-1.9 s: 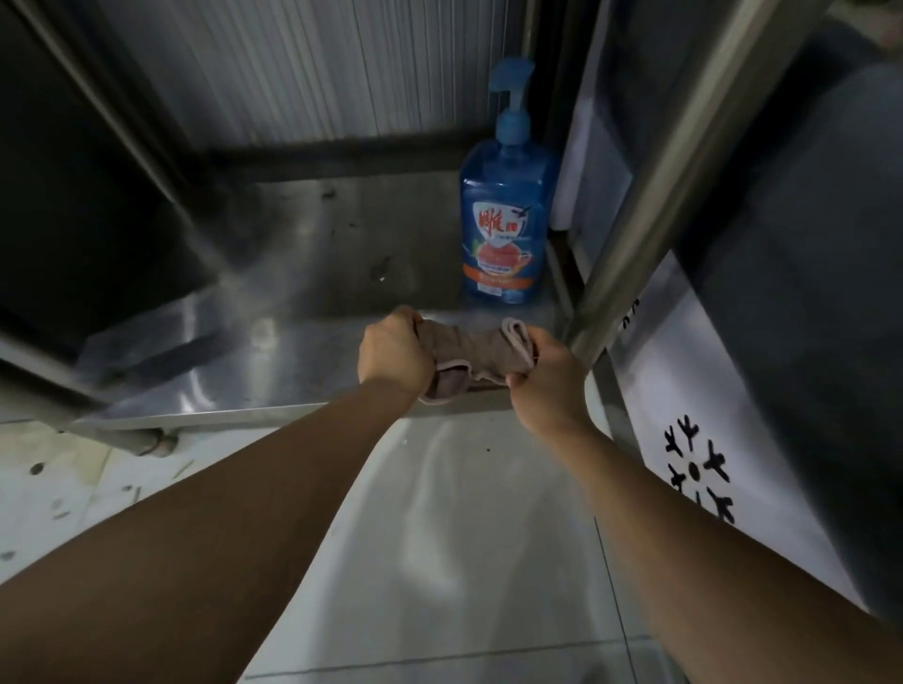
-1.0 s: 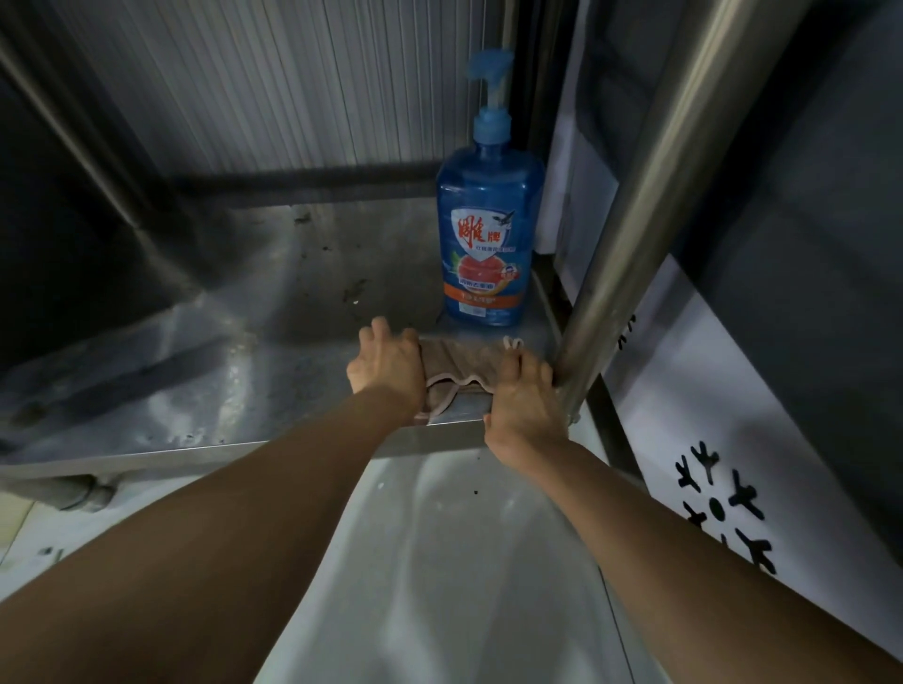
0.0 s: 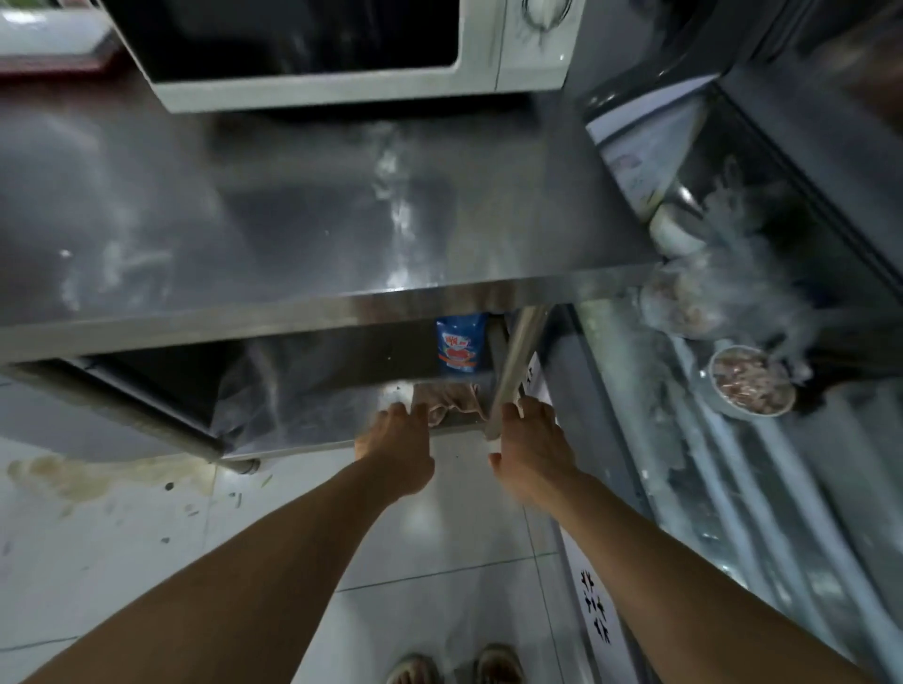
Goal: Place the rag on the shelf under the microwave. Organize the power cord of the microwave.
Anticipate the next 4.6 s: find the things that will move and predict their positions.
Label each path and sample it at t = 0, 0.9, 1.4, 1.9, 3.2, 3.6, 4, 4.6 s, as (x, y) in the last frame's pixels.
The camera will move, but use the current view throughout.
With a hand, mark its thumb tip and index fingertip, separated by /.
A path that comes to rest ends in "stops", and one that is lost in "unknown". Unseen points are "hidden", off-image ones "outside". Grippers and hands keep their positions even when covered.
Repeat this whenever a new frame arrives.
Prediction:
left hand: (433, 450)/(426, 404) (600, 133)/(567, 30) outside outside outside outside outside outside
right hand: (491, 440)/(501, 393) (807, 191)/(856, 30) outside outside outside outside outside outside

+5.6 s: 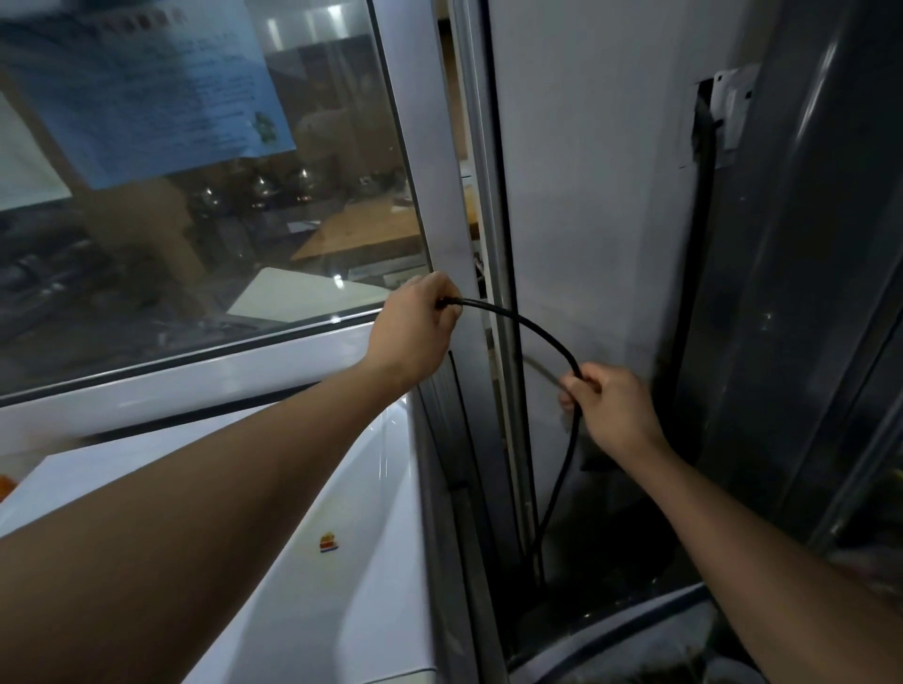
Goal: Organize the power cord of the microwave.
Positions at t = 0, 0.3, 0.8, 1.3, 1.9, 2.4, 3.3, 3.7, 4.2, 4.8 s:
black microwave power cord: (543, 333) (547, 291) (548, 241) (583, 248) hidden outside outside (665, 6) (557, 177) (469, 285)
left hand: (461, 297)/(463, 298) (519, 260)/(521, 257) (437, 189)/(449, 200) (409, 121)/(414, 158) (533, 287)/(533, 197) (599, 332)/(601, 314) (482, 221)/(493, 216) (478, 220)/(487, 228) (451, 284)/(460, 283) (430, 310)/(437, 310)
right hand: (566, 374)/(560, 389) (543, 306)/(533, 320) (604, 315)/(607, 349) (682, 345)/(664, 388) outside outside outside (741, 69)/(728, 19) (606, 156)/(593, 170) (504, 278)/(500, 283)

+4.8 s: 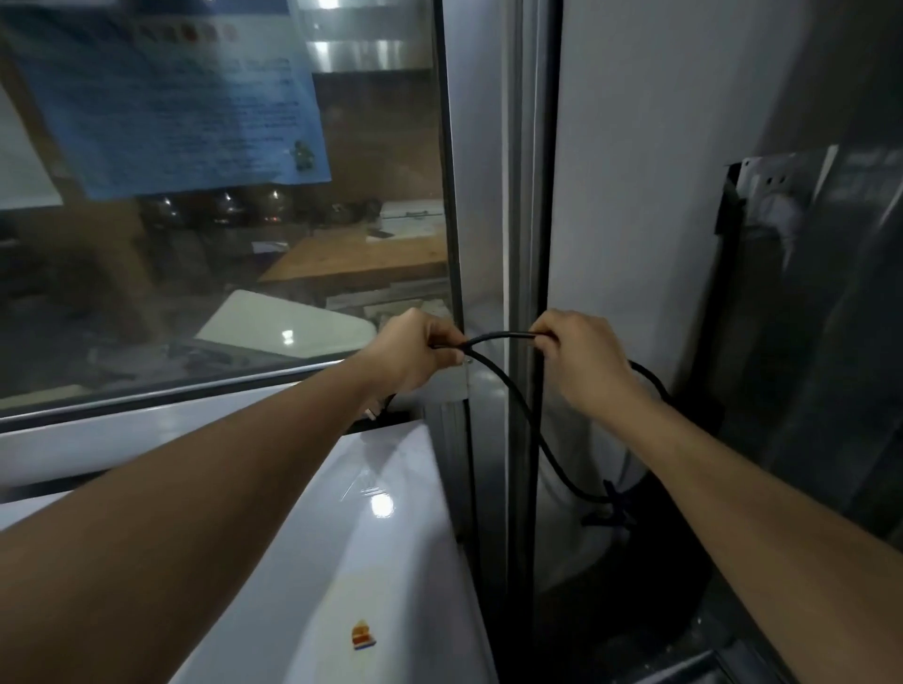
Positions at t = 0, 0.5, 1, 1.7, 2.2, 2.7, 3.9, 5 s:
black microwave power cord: (515, 336) (492, 370) (489, 376) (461, 386) (450, 414) (442, 413) (468, 426) (464, 418)
left hand: (459, 356)/(466, 356) (450, 369)/(454, 367) (394, 380)/(394, 378) (372, 402)/(368, 376) (377, 411)/(375, 388) (371, 409)/(371, 385) (372, 407)/(372, 387) (344, 425)/(343, 412)
right hand: (541, 329)/(534, 333) (481, 413)/(518, 375) (498, 392)/(513, 409) (471, 427)/(481, 443) (448, 469)/(451, 474) (456, 481)/(442, 466) (491, 508)/(483, 465) (471, 467)/(475, 406)

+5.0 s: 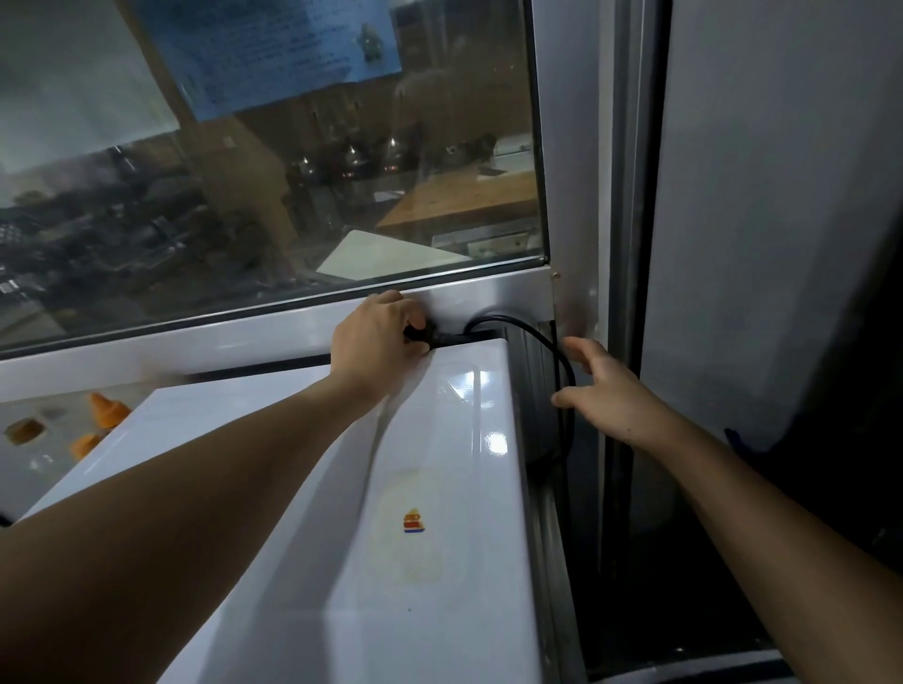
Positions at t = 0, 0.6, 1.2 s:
left hand: (421, 340)/(421, 328) (430, 344)/(423, 313) (382, 349)/(375, 279)
right hand: (550, 392)/(562, 330) (551, 394)/(563, 330) (556, 392)/(557, 304)

